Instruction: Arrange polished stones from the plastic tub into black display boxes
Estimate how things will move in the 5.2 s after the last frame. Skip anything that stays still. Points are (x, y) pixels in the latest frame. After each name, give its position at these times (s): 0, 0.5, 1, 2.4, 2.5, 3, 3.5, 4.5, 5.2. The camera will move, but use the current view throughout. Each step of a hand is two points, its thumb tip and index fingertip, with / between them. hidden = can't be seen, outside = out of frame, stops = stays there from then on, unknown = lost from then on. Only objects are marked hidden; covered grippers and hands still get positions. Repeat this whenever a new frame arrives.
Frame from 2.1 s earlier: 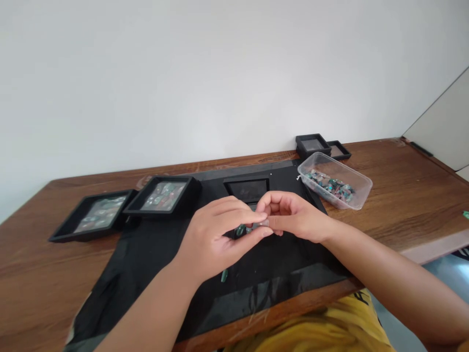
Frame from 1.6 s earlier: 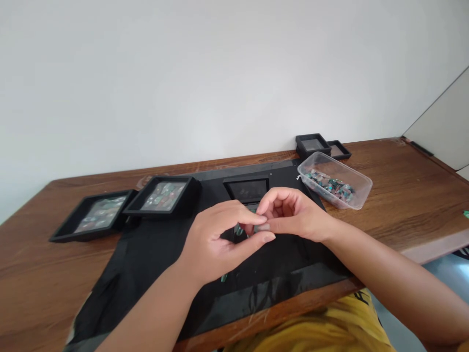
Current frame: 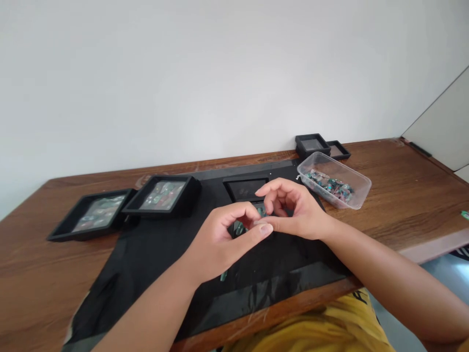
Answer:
grey-green polished stone: (259, 221) (264, 213) (259, 218) (259, 211) (260, 210) (257, 219) (261, 212) (253, 214) (256, 209)
left hand: (270, 223)/(254, 237) (271, 218)/(257, 231) (269, 220)/(256, 231) (260, 212)/(251, 224) (260, 214)/(251, 225) (261, 226)/(249, 230) (261, 216)/(252, 219) (262, 201)/(253, 207) (254, 195)/(252, 205)
right hand: (258, 227)/(258, 197) (258, 217)/(258, 196) (256, 224)/(259, 199) (250, 227)/(259, 210) (252, 225)/(258, 208) (255, 227)/(255, 218) (253, 223)/(259, 213) (255, 217)/(258, 215) (259, 216)/(255, 203)

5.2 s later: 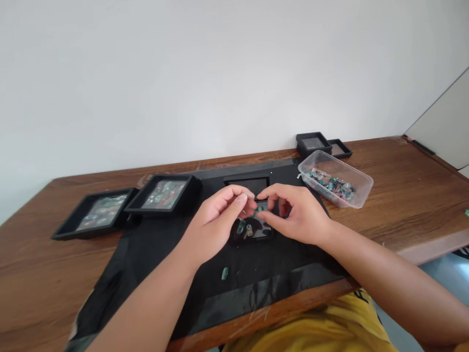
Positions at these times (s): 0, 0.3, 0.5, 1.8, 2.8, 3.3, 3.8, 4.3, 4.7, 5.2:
grey-green polished stone: (256, 208) (257, 208) (259, 209) (255, 220) (254, 220) (254, 214) (255, 224) stops
left hand: (254, 194)/(253, 203) (255, 190)/(248, 205) (260, 199)/(253, 211) (265, 209)/(255, 205) (265, 212)/(254, 206) (261, 200)/(248, 197) (243, 193)/(237, 196) (233, 180)/(232, 188) (238, 238)/(235, 240) (208, 281)/(229, 269)
right hand: (260, 215)/(256, 202) (259, 215)/(256, 205) (260, 216)/(256, 207) (250, 230)/(256, 217) (255, 227)/(251, 215) (254, 216)/(246, 208) (259, 228)/(253, 222) (258, 232)/(252, 221) (262, 228)/(252, 221) (261, 221)/(252, 198)

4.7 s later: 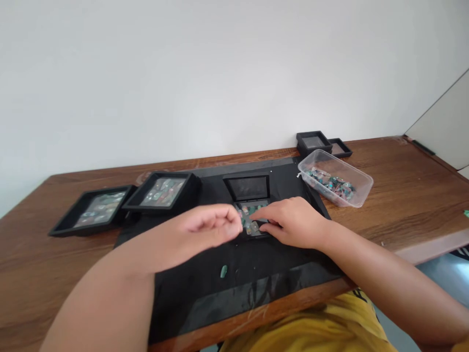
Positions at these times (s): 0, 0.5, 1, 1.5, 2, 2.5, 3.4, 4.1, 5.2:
oblong green polished stone: (224, 271) (224, 271) (224, 269) (252, 219) (255, 216) (253, 217) (256, 208) (257, 206) (254, 214)
left hand: (237, 237)/(234, 238) (206, 278)/(227, 267) (215, 277)/(219, 276) (251, 217)/(243, 226) (251, 211)/(247, 221) (251, 211)/(246, 221) (251, 209)/(251, 210) (253, 211)/(260, 204) (258, 216)/(248, 214)
right hand: (261, 226)/(251, 220) (260, 220)/(251, 196) (263, 207)/(258, 181) (257, 223)/(251, 213) (251, 223)/(251, 223) (250, 220)/(249, 223) (250, 222)/(259, 215) (251, 217)/(262, 216) (252, 220)/(252, 220)

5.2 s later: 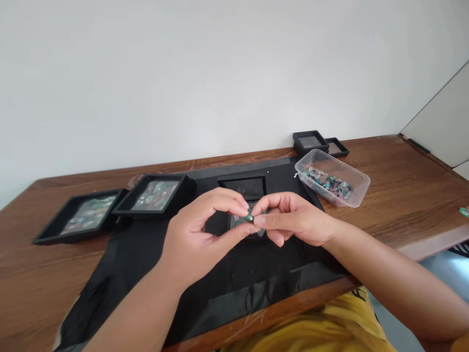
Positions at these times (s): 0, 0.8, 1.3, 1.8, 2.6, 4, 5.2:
oblong green polished stone: (249, 218) (253, 217) (249, 210) (260, 228) (259, 221) hidden (259, 224)
left hand: (255, 219)/(244, 217) (254, 219)/(255, 214) (250, 211)/(251, 207) (262, 229)/(263, 227) (259, 221)/(251, 221) (240, 206)/(237, 209) (241, 206)/(239, 211)
right hand: (248, 224)/(248, 223) (248, 221)/(257, 223) (253, 197)/(258, 200) (258, 191)/(265, 197) (257, 206)/(259, 209) (259, 232)/(255, 230) (297, 164)/(294, 160)

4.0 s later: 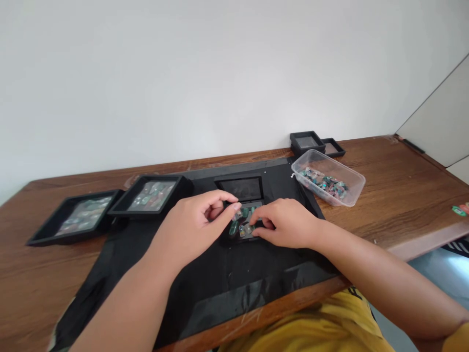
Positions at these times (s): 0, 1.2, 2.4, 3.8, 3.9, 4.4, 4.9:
dark green speckled polished stone: hidden hidden hidden (260, 215) (260, 215) (249, 204) (254, 212)
left hand: (236, 206)/(233, 209) (237, 206)/(235, 211) (243, 235)/(238, 233) (259, 223)/(256, 234) (258, 221)/(255, 233) (252, 211)/(246, 222) (254, 216)/(249, 227)
right hand: (256, 232)/(252, 230) (292, 164)/(290, 160) (316, 187)/(310, 178) (259, 215)/(270, 201) (258, 213)/(269, 199) (250, 221)/(253, 204) (250, 221)/(248, 211)

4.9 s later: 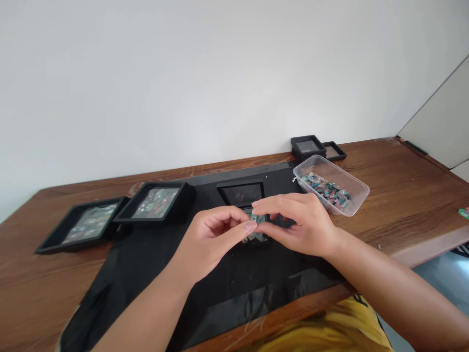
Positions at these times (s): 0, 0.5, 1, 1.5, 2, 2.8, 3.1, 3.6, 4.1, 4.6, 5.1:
dark green speckled polished stone: (256, 218) (258, 211) (261, 229) (261, 230) (261, 229) (261, 228) (260, 227) (260, 227) (262, 232) stops
black hinged display box: (245, 207) (245, 207) (245, 207) (245, 207) (245, 207) (245, 207) (245, 207) (245, 207) (245, 207) (247, 217) (249, 220)
left hand: (256, 222)/(251, 233) (242, 201)/(235, 220) (195, 186)/(207, 204) (169, 189)/(206, 201) (194, 190)/(208, 204) (203, 191)/(213, 206) (199, 192)/(210, 208) (214, 193)/(211, 183) (225, 195)/(218, 181) (225, 200)/(225, 194) (226, 201)/(228, 197)
right hand: (252, 227)/(250, 218) (261, 222)/(254, 198) (272, 236)/(256, 224) (269, 237)/(258, 224) (266, 239)/(257, 221) (265, 237)/(252, 219) (266, 233)/(253, 219) (263, 232)/(253, 216) (263, 207)/(261, 197) (257, 226)/(265, 162) (255, 240)/(244, 183)

